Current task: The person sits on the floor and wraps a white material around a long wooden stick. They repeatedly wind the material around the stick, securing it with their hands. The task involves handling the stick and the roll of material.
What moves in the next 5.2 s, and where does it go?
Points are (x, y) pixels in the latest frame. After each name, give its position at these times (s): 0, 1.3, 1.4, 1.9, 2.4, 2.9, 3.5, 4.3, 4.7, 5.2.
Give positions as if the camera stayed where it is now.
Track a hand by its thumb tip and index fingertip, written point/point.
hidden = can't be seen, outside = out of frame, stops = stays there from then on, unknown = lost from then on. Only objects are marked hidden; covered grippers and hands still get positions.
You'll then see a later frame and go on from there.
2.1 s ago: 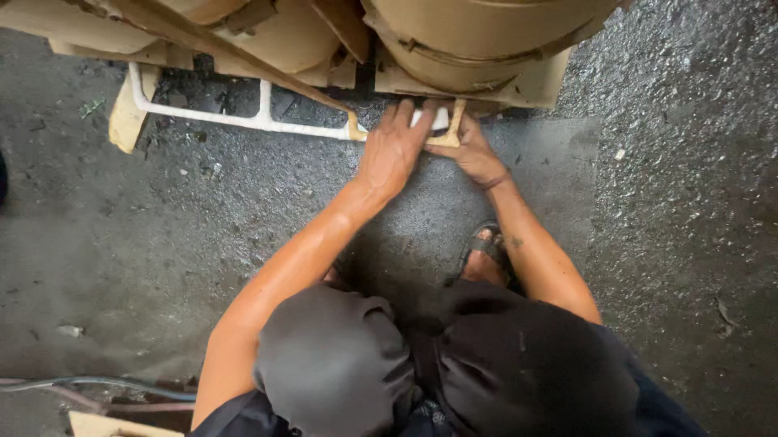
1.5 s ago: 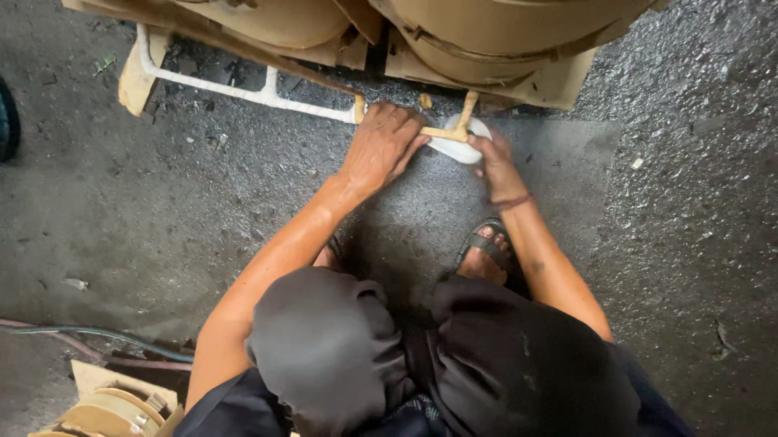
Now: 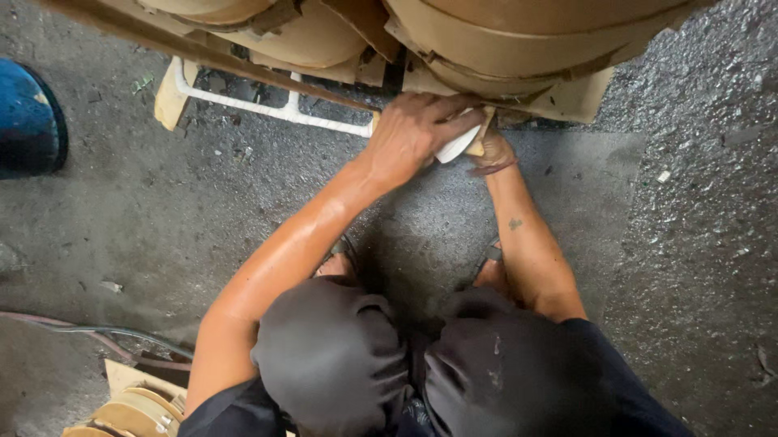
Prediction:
roll of white cloth tape: (458, 137) (439, 160) (437, 156) (453, 173) (473, 203) (485, 209) (479, 190) (409, 111) (429, 110) (450, 108)
left hand: (451, 131)/(484, 113) (440, 180)/(439, 168) (430, 176)/(426, 156) (434, 193)/(463, 163) (467, 203)/(462, 188) (466, 216)/(467, 213) (443, 207)/(447, 178) (424, 134)/(390, 84) (437, 122)/(409, 85) (445, 115)/(430, 111)
right hand: (480, 123)/(451, 101) (456, 147)/(447, 136) (455, 150)/(444, 144) (476, 153)/(449, 160) (478, 192)/(476, 192) (480, 208)/(492, 205) (484, 182)/(505, 187) (473, 141)/(479, 140) (488, 133)/(486, 100) (439, 121)/(458, 88)

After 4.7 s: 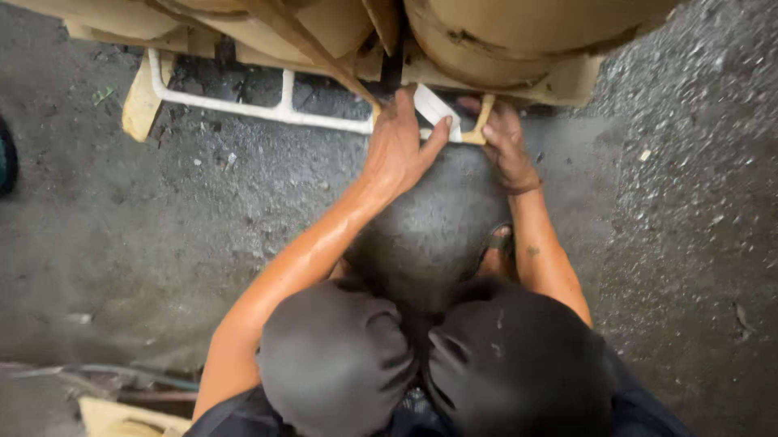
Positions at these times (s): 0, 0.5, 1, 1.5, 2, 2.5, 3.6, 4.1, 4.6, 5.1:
roll of white cloth tape: (435, 110) (446, 111) (528, 130) (497, 126) (461, 103) (512, 118) (552, 133) (514, 114) (457, 119) (514, 125)
left hand: (445, 121)/(414, 88) (446, 117)/(429, 115) (485, 133)/(476, 130) (464, 134)/(500, 102) (424, 119)/(434, 99) (472, 126)/(461, 128) (494, 136)/(473, 127) (518, 136)/(501, 95) (462, 118)/(447, 99) (483, 120)/(478, 123)
right hand: (488, 132)/(481, 102) (433, 126)/(449, 94) (517, 137)/(532, 115) (476, 134)/(493, 118) (481, 141)/(502, 111) (498, 132)/(508, 108) (537, 134)/(555, 120) (496, 115)/(518, 111) (463, 145)/(478, 107) (497, 133)/(510, 109)

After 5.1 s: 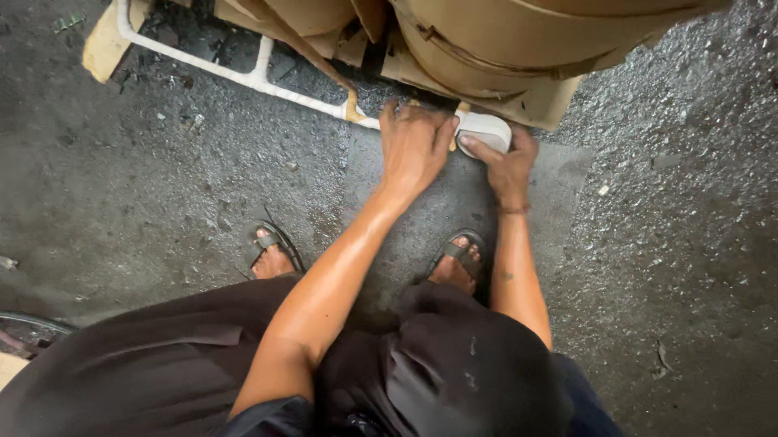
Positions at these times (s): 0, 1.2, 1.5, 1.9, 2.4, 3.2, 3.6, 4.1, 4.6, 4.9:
roll of white cloth tape: (484, 135) (512, 134) (480, 116) (432, 102) (440, 108) (500, 124) (502, 125) (496, 110) (507, 108) (506, 109)
left hand: (452, 122)/(448, 124) (459, 106)/(460, 105) (442, 117)/(454, 78) (411, 118)/(407, 96) (425, 109)/(413, 100) (467, 92)/(460, 93) (482, 153)/(480, 143) (479, 109)/(475, 91) (479, 103)/(477, 92) (467, 95)/(466, 89)
right hand: (466, 139)/(483, 118) (488, 126)/(520, 124) (461, 116)/(491, 105) (484, 123)/(505, 115) (454, 130)/(469, 106) (487, 119)/(507, 111) (486, 113)/(510, 106) (471, 104)/(507, 96) (484, 102)/(519, 97) (483, 105)/(519, 101)

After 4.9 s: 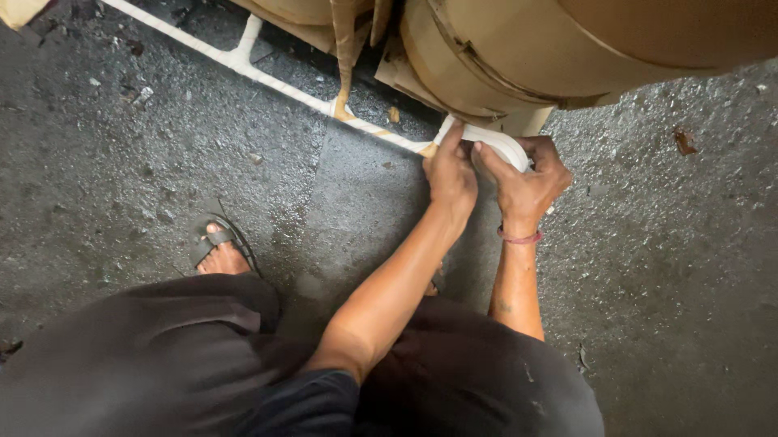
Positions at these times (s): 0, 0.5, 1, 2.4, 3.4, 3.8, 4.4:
roll of white cloth tape: (502, 152) (502, 156) (506, 154) (416, 133) (481, 173) (442, 130) (410, 143)
left hand: (456, 129)/(453, 123) (467, 123)/(469, 120) (467, 120)/(474, 116) (421, 155)/(429, 139) (454, 151)/(485, 155) (407, 134)/(405, 105) (405, 158)/(415, 137)
right hand: (482, 145)/(513, 146) (480, 147)/(513, 151) (487, 148)/(517, 151) (418, 149)/(453, 126) (459, 181)/(486, 182) (428, 137)/(445, 119) (417, 167)/(461, 141)

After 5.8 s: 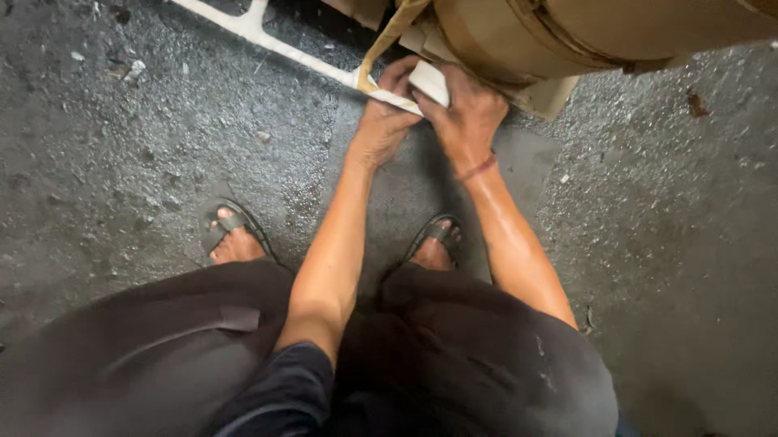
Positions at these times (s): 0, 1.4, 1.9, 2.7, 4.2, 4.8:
roll of white cloth tape: (429, 84) (464, 177) (472, 191) (425, 108) (425, 126) (416, 149)
left hand: (420, 123)/(414, 71) (464, 194)/(467, 168) (482, 205)/(485, 165) (448, 89)/(439, 80) (427, 160)/(436, 101) (427, 155)/(426, 150)
right hand: (415, 97)/(437, 77) (462, 168)/(448, 153) (472, 173)/(457, 168) (433, 83)/(404, 80) (441, 137)/(413, 141) (398, 175)/(428, 128)

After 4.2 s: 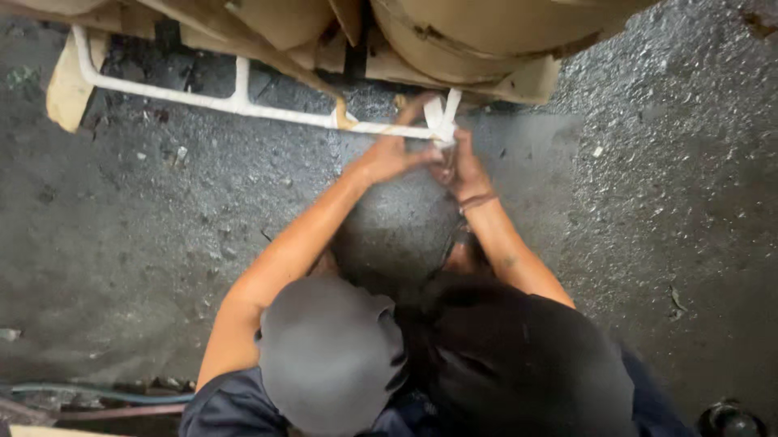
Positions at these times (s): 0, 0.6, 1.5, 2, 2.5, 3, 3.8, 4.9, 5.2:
roll of white cloth tape: (435, 119) (428, 143) (432, 155) (446, 159) (452, 154) (461, 141) (434, 88) (435, 161) (436, 171)
left hand: (439, 151)/(433, 94) (439, 146)/(440, 142) (430, 140)/(435, 141) (446, 140)/(446, 141) (423, 154)/(423, 134) (467, 173)/(481, 129) (422, 99)/(418, 79) (443, 153)/(443, 139) (440, 154)/(444, 145)
right hand: (458, 123)/(434, 135) (415, 172)/(434, 120) (428, 173)/(426, 141) (448, 156)/(437, 138) (463, 147)/(445, 145) (465, 163)/(471, 133) (417, 131)/(435, 99) (430, 148)/(422, 137) (428, 152)/(420, 144)

